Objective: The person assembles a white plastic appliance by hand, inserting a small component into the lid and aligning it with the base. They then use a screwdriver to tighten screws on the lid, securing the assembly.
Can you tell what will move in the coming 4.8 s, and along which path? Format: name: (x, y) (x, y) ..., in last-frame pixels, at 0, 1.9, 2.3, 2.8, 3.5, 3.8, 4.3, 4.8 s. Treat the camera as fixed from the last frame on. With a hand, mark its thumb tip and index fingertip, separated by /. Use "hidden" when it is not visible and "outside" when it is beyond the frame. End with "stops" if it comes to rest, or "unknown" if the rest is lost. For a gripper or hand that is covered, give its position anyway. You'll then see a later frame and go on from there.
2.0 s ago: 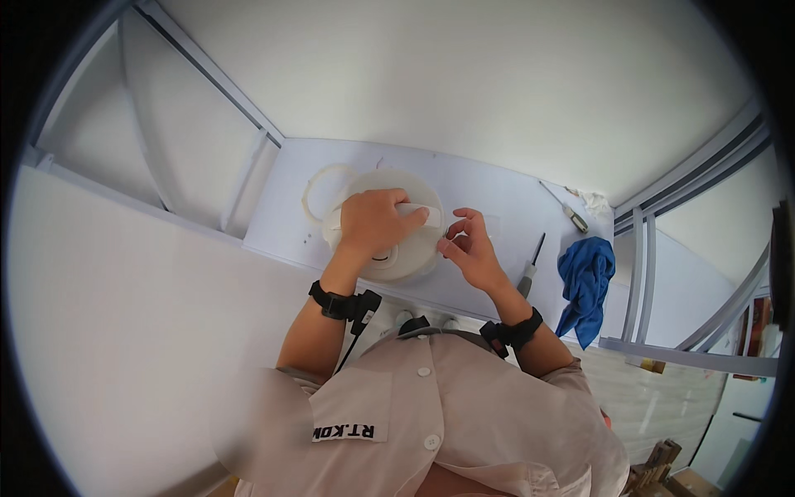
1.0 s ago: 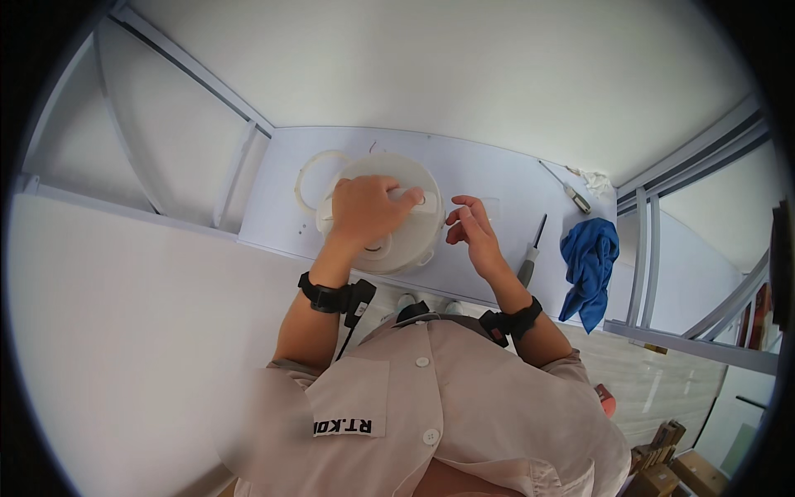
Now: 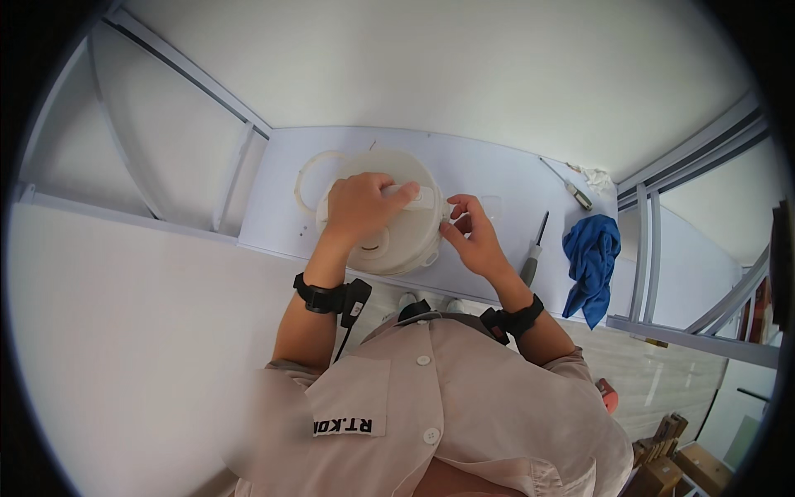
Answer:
white round cooker lid with handle: (384, 211) (369, 204) (367, 202) (366, 204) (328, 200) (310, 204) (375, 205) (382, 211)
left hand: (415, 188)/(386, 203) (378, 185)/(364, 162) (401, 272)/(366, 164) (385, 258)/(388, 176) (341, 255)/(303, 161) (327, 260)/(284, 162) (392, 263)/(403, 186) (404, 260)/(431, 198)
right hand: (442, 228)/(447, 203) (415, 207)/(411, 201) (417, 205)/(413, 201) (423, 211)/(414, 199) (444, 204)/(434, 205) (447, 201)/(435, 205) (467, 191)/(449, 201) (464, 203)/(453, 209)

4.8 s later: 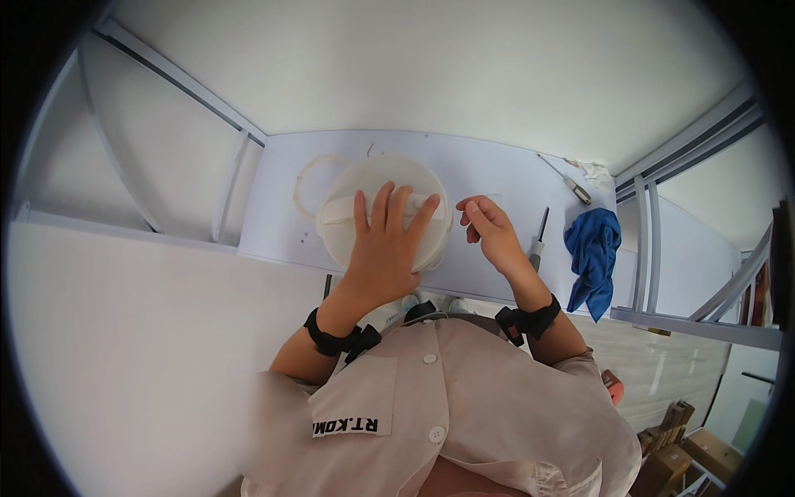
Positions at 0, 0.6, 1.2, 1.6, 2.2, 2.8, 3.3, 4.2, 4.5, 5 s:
white round cooker lid with handle: (386, 215) (388, 216) (387, 216) (391, 217) (378, 202) (406, 218) (488, 257) (515, 281) (531, 274) (511, 283)
small cream steam valve: hidden hidden (383, 242) (383, 242) (383, 242) (383, 242) (383, 242) (383, 242) (383, 242) (435, 250)
left hand: (410, 263)/(435, 200) (445, 272)/(440, 199) (337, 206)/(319, 186) (345, 208)/(340, 188) (331, 189)/(329, 171) (361, 216)/(348, 170) (445, 288)/(456, 247) (467, 303)/(465, 304) (470, 299)/(476, 286) (495, 290)/(499, 250)
right hand: (467, 203)/(455, 210) (458, 209)/(453, 208) (419, 232)/(426, 189) (418, 225)/(428, 183) (399, 207)/(408, 177) (435, 240)/(471, 187) (497, 269)/(544, 227) (563, 246)/(536, 238) (574, 242)/(541, 238) (510, 299)/(518, 287)

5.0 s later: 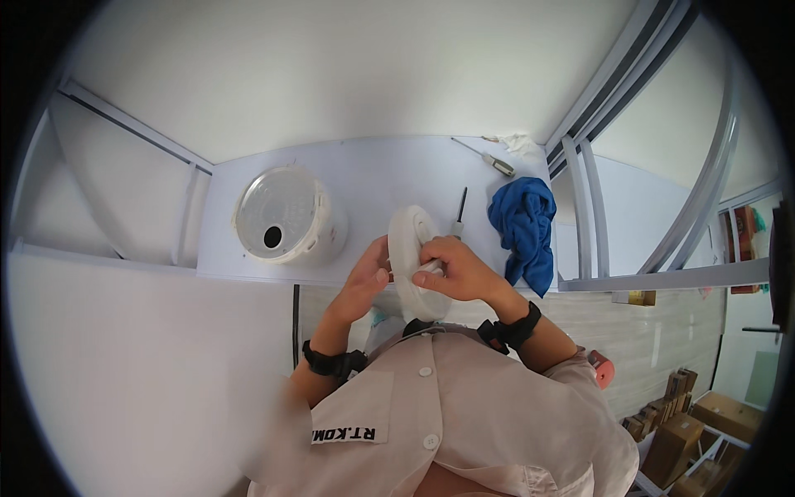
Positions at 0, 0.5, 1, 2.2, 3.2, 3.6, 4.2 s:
white round cooker lid with handle: (412, 263) (413, 267) (448, 277) (444, 253) (477, 248) (462, 257) (467, 246)
small cream steam valve: (332, 242) (381, 242) (435, 242) (406, 217) (405, 234) (410, 231) (399, 232)
left hand: (380, 269)/(400, 234) (402, 250)/(398, 226) (447, 260)/(435, 224) (420, 236)/(410, 203) (410, 246)/(409, 223) (408, 239)/(408, 220) (400, 239)/(403, 224)
right hand: (415, 281)/(426, 268) (431, 298)/(431, 282) (491, 251)/(462, 256) (487, 231)/(460, 237) (522, 228)/(501, 236) (498, 230)/(477, 242) (500, 224)/(481, 235)

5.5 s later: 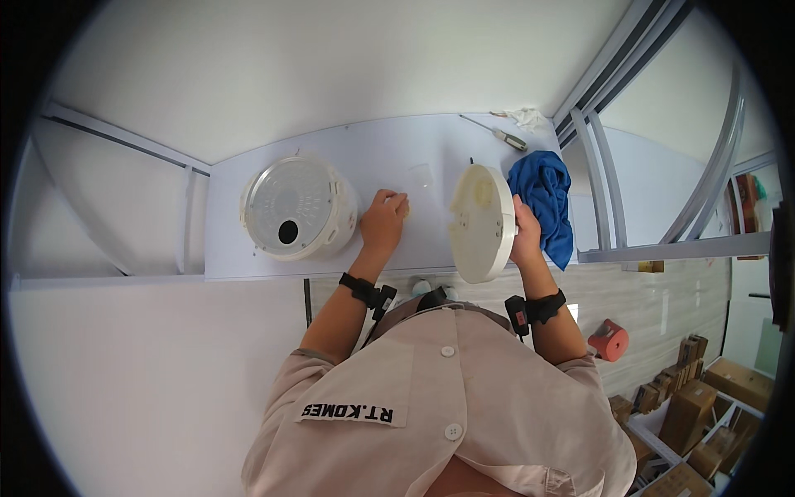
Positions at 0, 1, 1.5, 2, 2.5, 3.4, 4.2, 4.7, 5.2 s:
white round cooker lid with handle: (482, 224) (490, 221) (477, 231) (433, 245) (424, 247) (440, 224) stops
small cream steam valve: (405, 207) (405, 199) (397, 191) stops
gray-handled screwdriver: (472, 160) (472, 160) (472, 160) (472, 160) (478, 199) (532, 213) (519, 210) stops
left hand: (405, 202)/(403, 198) (413, 220)/(413, 208) (412, 211)/(411, 205) (389, 227)/(392, 225) (378, 232)/(379, 233) (448, 231)/(447, 213) (477, 231)/(477, 214) stops
right hand: (515, 197)/(498, 206) (540, 198)/(514, 192) (538, 203)/(499, 197) (481, 212)/(463, 216) (481, 220)/(495, 201) (526, 230)/(542, 215) (510, 234)/(528, 222) (512, 231)/(530, 222) (499, 219)/(533, 228)

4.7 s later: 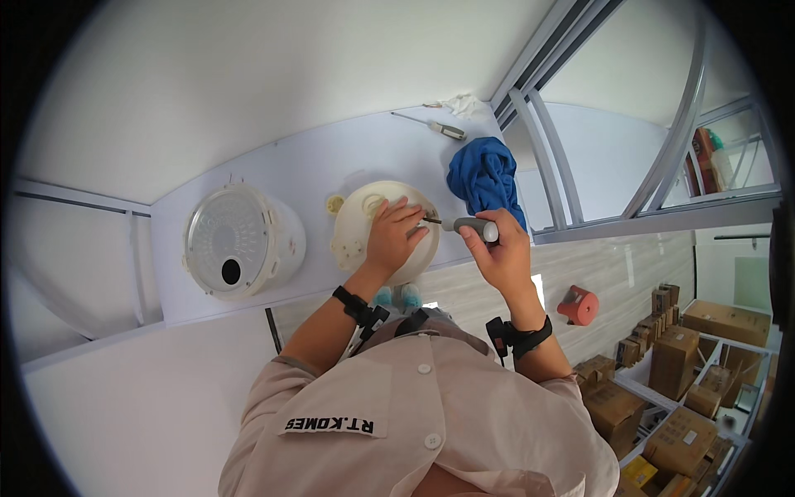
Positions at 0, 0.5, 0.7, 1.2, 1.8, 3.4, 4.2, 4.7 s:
gray-handled screwdriver: (461, 225) (455, 220) (451, 218) (448, 216) (451, 213) (444, 221) (451, 210) (447, 206)
right hand: (461, 230)/(478, 216) (445, 219)/(482, 223) (443, 218)/(469, 209) (446, 220)/(463, 214) (440, 214)/(458, 211) (450, 228)/(449, 211) (449, 218)/(451, 195) (442, 217)/(446, 188)

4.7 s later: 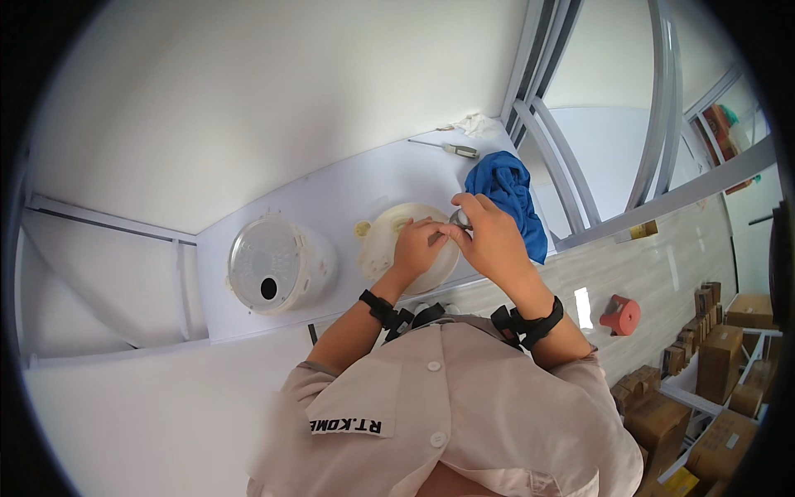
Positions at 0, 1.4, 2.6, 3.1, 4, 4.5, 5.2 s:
right hand: (454, 231)/(453, 203) (472, 231)/(479, 204) (469, 234)/(478, 208) (465, 236)/(472, 211) (454, 234)/(449, 213) (454, 229)/(444, 199) (446, 218)/(440, 188)

